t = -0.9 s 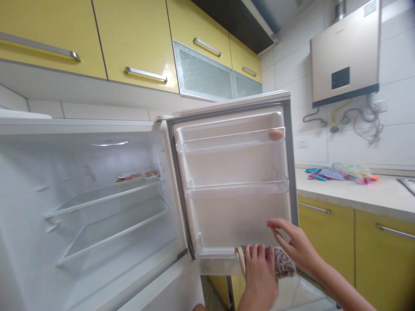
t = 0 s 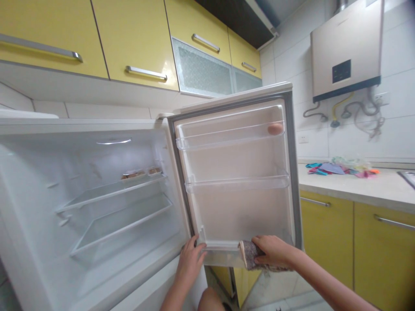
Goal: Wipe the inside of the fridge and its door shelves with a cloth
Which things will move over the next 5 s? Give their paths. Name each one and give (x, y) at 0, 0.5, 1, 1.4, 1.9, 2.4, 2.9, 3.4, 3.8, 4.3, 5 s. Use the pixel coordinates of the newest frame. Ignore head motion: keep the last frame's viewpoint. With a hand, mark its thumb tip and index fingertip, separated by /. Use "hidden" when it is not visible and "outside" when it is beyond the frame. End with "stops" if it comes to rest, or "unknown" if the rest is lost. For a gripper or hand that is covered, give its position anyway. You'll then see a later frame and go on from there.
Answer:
brown patterned cloth: (259, 255) (214, 254) (238, 255) (270, 255) (226, 251) (224, 251) (264, 249) (263, 236) (226, 246) (233, 250) (246, 250)
left hand: (202, 252)/(207, 247) (197, 251)/(205, 237) (198, 250)/(203, 251) (199, 251)/(203, 250) (200, 249)/(205, 247) (200, 250)/(205, 250) (200, 251)/(204, 252) (200, 250)/(205, 251) (200, 251)/(206, 251) stops
right hand: (258, 262)/(256, 251) (209, 262)/(210, 252) (233, 266)/(230, 248) (273, 264)/(267, 251) (225, 258)/(225, 245) (226, 260)/(224, 246) (272, 254)/(261, 242) (263, 236)/(258, 228) (225, 249)/(219, 244) (234, 250)/(221, 249) (249, 247)/(243, 251)

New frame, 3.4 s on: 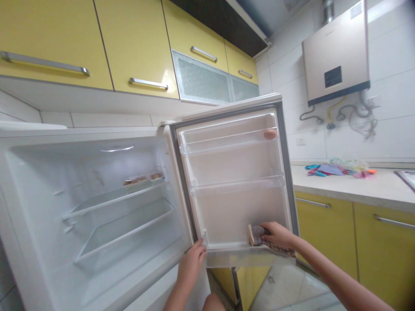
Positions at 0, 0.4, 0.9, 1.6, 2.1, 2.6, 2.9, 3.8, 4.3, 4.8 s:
brown patterned cloth: (265, 238) (229, 249) (236, 253) (249, 253) (258, 250) (266, 246) (257, 208) (254, 202) (213, 207) (242, 228)
white fridge door with clear shelves: (235, 182) (236, 184) (240, 186) (245, 189) (243, 188) (238, 186) stops
right hand: (264, 238)/(259, 231) (228, 252)/(222, 247) (237, 253)/(224, 252) (252, 250)/(246, 254) unknown

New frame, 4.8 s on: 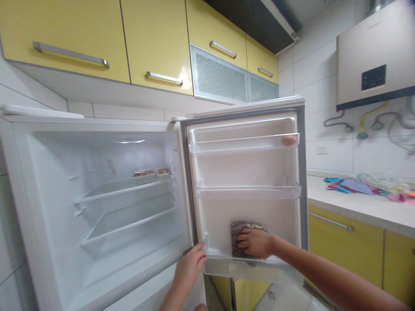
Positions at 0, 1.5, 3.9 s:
brown patterned cloth: (246, 239) (247, 212) (347, 283)
right hand: (240, 251)/(232, 240) (250, 218)/(242, 211) (351, 283)/(348, 272)

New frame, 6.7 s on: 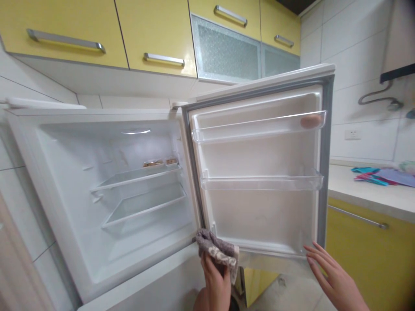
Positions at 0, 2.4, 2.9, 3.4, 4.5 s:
brown patterned cloth: (218, 251) hidden hidden (189, 213) (205, 195)
right hand: (306, 265)/(303, 255) (316, 283)/(304, 264) unknown

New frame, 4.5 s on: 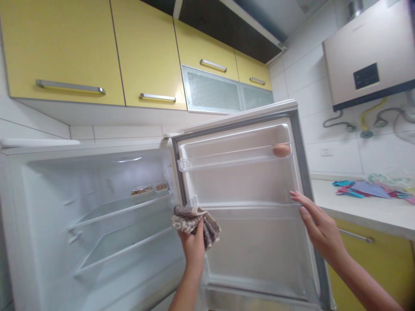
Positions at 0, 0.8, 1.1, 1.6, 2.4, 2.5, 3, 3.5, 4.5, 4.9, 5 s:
brown patterned cloth: (196, 224) (230, 222) (200, 220) (226, 222) (294, 231) (290, 231) (213, 220) (194, 219) (274, 215) (259, 215) (259, 214)
left hand: (200, 219)/(191, 216) (221, 212)/(223, 210) (194, 212)/(196, 209) (221, 213)/(221, 210) (284, 215)/(283, 213) (278, 215)/(279, 213) (214, 212)/(207, 209) (207, 221)/(187, 209) (282, 229)/(296, 213) (240, 216)/(231, 197) (230, 212)/(221, 196)
right hand: (300, 210)/(290, 199) (301, 211)/(291, 200) (301, 212)/(291, 201) (305, 213)/(292, 200) (315, 213)/(296, 204) (314, 214)/(296, 204) (313, 216)/(297, 205) (310, 217)/(296, 204) (302, 213)/(296, 196) (262, 225)/(256, 202) (260, 224)/(254, 202)

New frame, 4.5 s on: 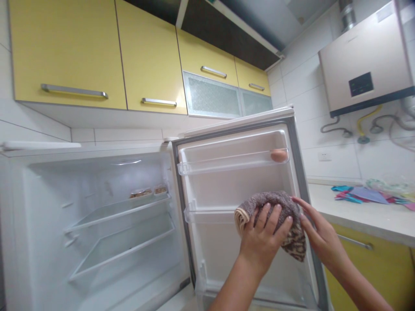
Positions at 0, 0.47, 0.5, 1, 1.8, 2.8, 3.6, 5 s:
brown patterned cloth: (272, 220) (257, 220) (257, 219) (256, 212) (316, 207) (209, 210) (252, 208) (267, 209)
white fridge door with clear shelves: (243, 213) (242, 211) (241, 211) (241, 211) (238, 210) (233, 208) (231, 210) (230, 210)
left hand: (280, 234)/(294, 219) (238, 220)/(229, 201) (229, 216)/(220, 200) (199, 215)/(200, 211) (198, 215)/(198, 210) (193, 218)/(192, 206) stops
right hand: (300, 219)/(294, 201) (260, 230)/(254, 207) (258, 229)/(252, 207) (254, 221)/(243, 211) (303, 213)/(312, 204) (204, 204)/(200, 205) (259, 218)/(253, 210) (271, 220)/(270, 215)

